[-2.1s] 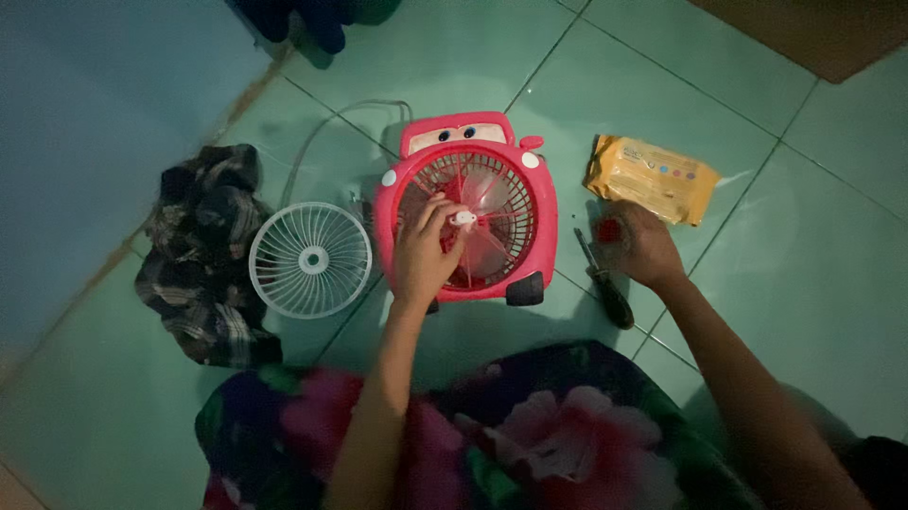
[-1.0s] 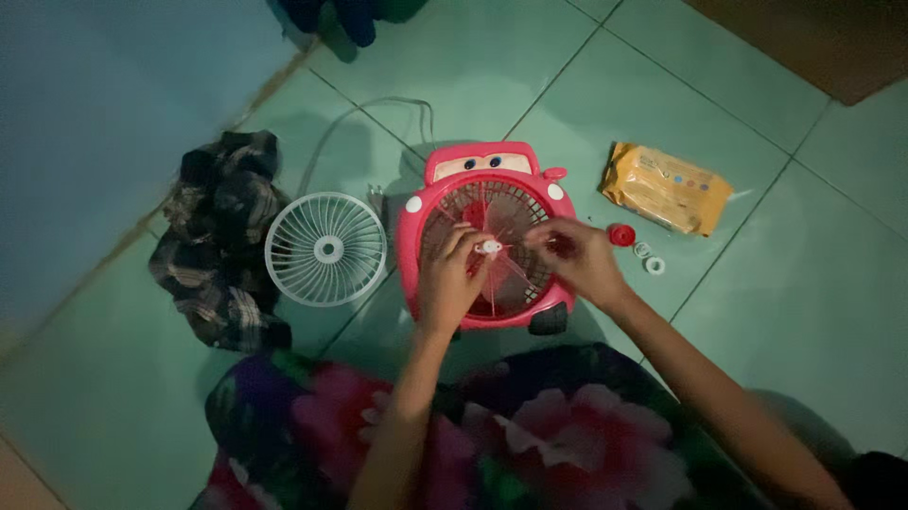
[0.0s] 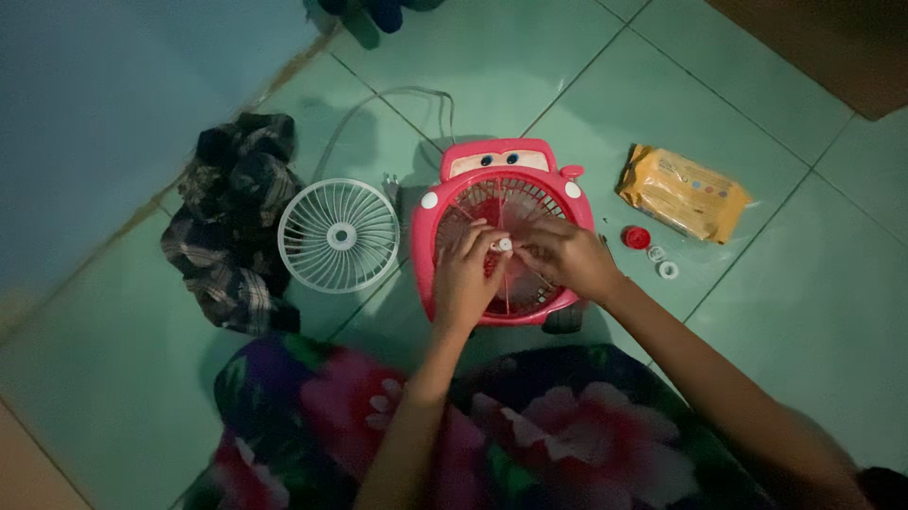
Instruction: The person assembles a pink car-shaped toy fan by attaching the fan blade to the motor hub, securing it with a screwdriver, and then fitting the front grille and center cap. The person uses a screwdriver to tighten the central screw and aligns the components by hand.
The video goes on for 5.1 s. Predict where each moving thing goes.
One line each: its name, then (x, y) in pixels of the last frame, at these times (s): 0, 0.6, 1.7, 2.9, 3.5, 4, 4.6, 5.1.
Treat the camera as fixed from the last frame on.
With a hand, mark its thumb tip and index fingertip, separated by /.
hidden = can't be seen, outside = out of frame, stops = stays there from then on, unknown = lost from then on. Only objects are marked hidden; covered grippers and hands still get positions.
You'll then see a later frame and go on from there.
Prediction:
black and yellow screwdriver: (624, 300) (624, 300) (665, 227) (557, 223) (556, 224) (571, 218) (559, 222) (549, 224)
right hand: (522, 256)/(522, 240) (625, 232)/(635, 226) (674, 247)/(686, 225) (547, 235)/(566, 198) (547, 237)/(567, 198) (563, 226)/(583, 195) (550, 233)/(568, 200) (523, 233)/(560, 202)

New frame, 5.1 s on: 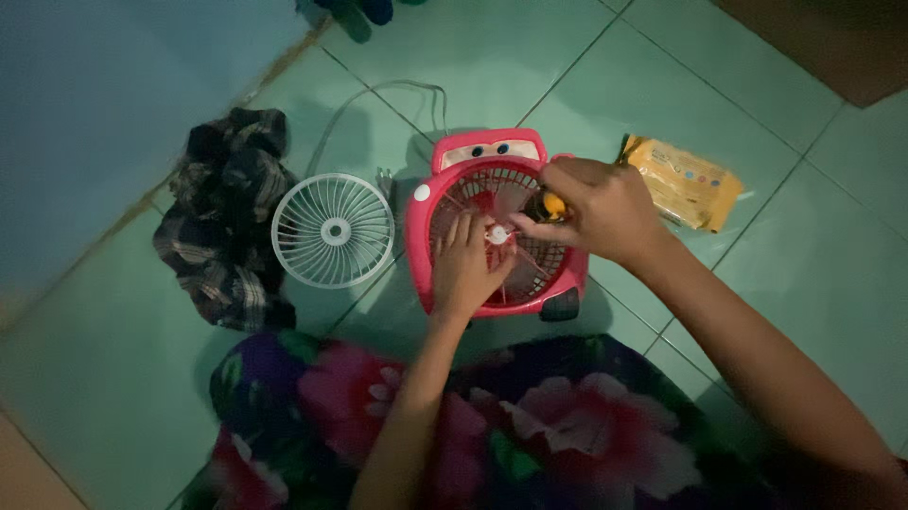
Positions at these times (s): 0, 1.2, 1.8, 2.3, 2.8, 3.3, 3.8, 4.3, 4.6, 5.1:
right hand: (517, 219)/(552, 187) (521, 218)/(537, 183) (511, 236)/(532, 188) (536, 226)/(549, 171) (524, 203)/(522, 169) (543, 219)/(545, 174) (552, 238)/(544, 189) (531, 216)/(541, 162) (533, 213)/(551, 163) (519, 187)/(562, 171)

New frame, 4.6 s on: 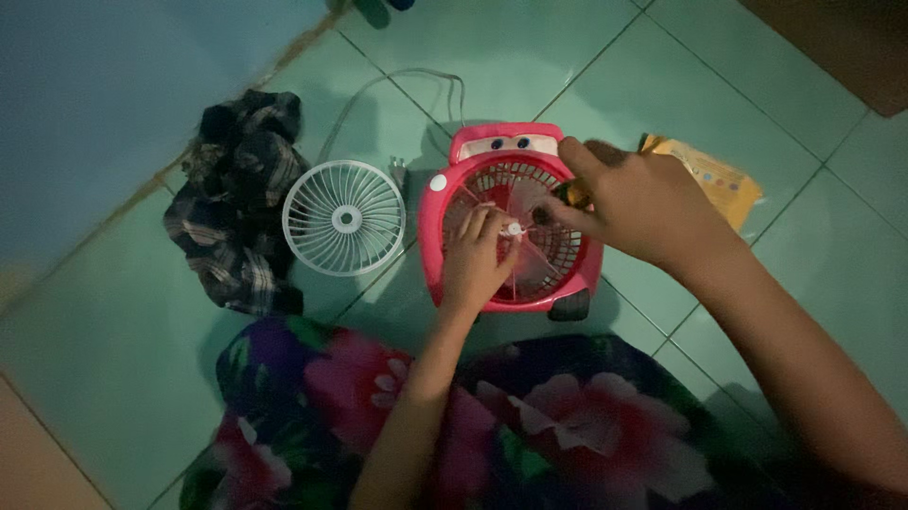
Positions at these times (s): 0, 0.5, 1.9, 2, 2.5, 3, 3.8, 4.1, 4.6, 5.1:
right hand: (550, 208)/(571, 157) (537, 180)/(583, 166) (565, 235)/(591, 186) (566, 230)/(581, 179) (535, 208)/(576, 171) (580, 232)/(568, 194) (536, 212)/(584, 185) (538, 186)/(558, 163) (566, 233)/(589, 183) (573, 214)/(581, 198)

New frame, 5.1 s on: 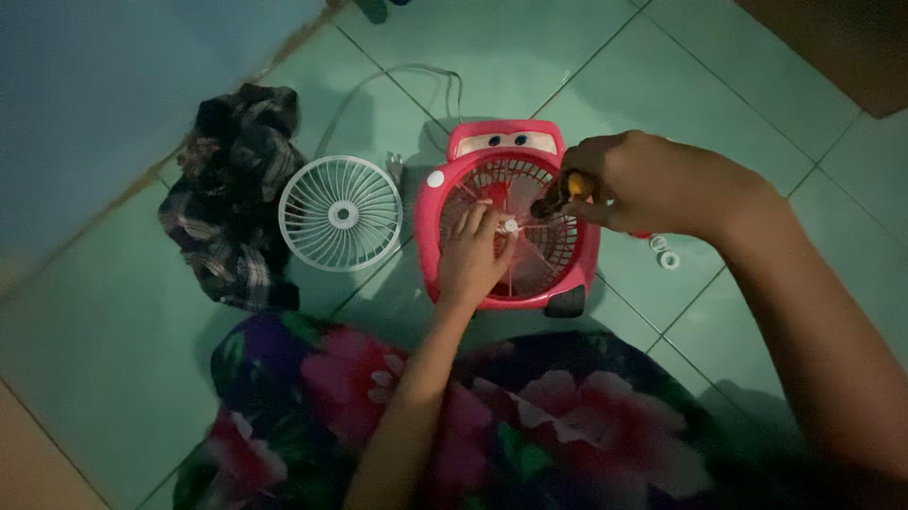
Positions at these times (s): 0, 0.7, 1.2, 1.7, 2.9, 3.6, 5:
black and yellow screwdriver: (556, 200) (536, 200) (560, 201) (551, 202) (547, 199) (556, 205) (554, 203)
right hand: (571, 212)/(579, 197) (529, 209)/(577, 196) (574, 220)/(577, 176) (549, 217)/(589, 189) (532, 219)/(556, 165) (552, 183)/(571, 158) (538, 203)/(595, 193)

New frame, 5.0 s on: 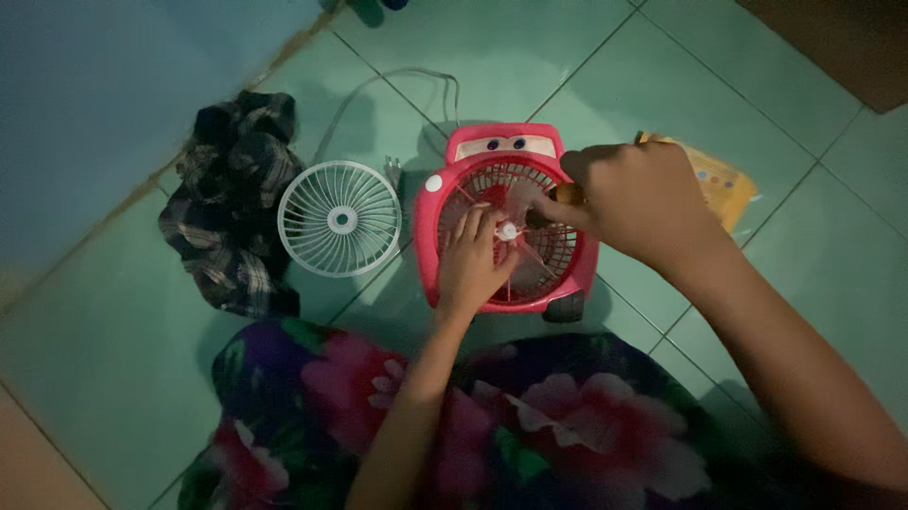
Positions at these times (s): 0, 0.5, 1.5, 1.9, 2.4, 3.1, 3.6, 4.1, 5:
black and yellow screwdriver: (553, 204) (554, 205) (546, 203) (552, 205) (550, 201) (551, 202) (541, 198) (534, 211) (538, 194)
right hand: (537, 205)/(595, 193) (557, 230)/(579, 166) (539, 197)/(556, 166) (561, 224)/(584, 170) (540, 215)/(576, 184) (554, 225)/(577, 169) (535, 208)/(560, 181) (535, 234)/(543, 170) (535, 195)/(554, 155)

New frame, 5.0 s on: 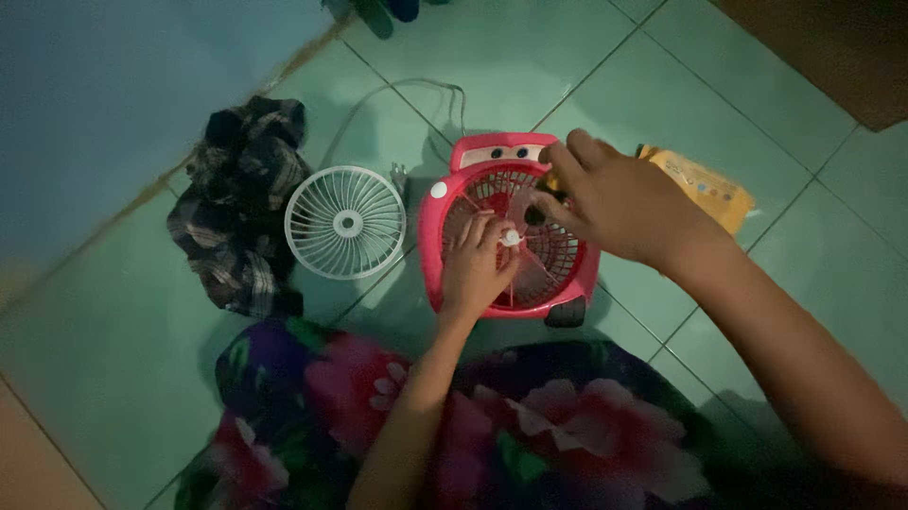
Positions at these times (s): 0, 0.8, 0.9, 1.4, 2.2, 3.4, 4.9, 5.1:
right hand: (540, 202)/(559, 164) (543, 238)/(563, 195) (539, 239)/(563, 196) (528, 241)/(539, 191) (537, 218)/(543, 175) (558, 231)/(565, 189) (546, 238)/(580, 177) (550, 240)/(569, 199)

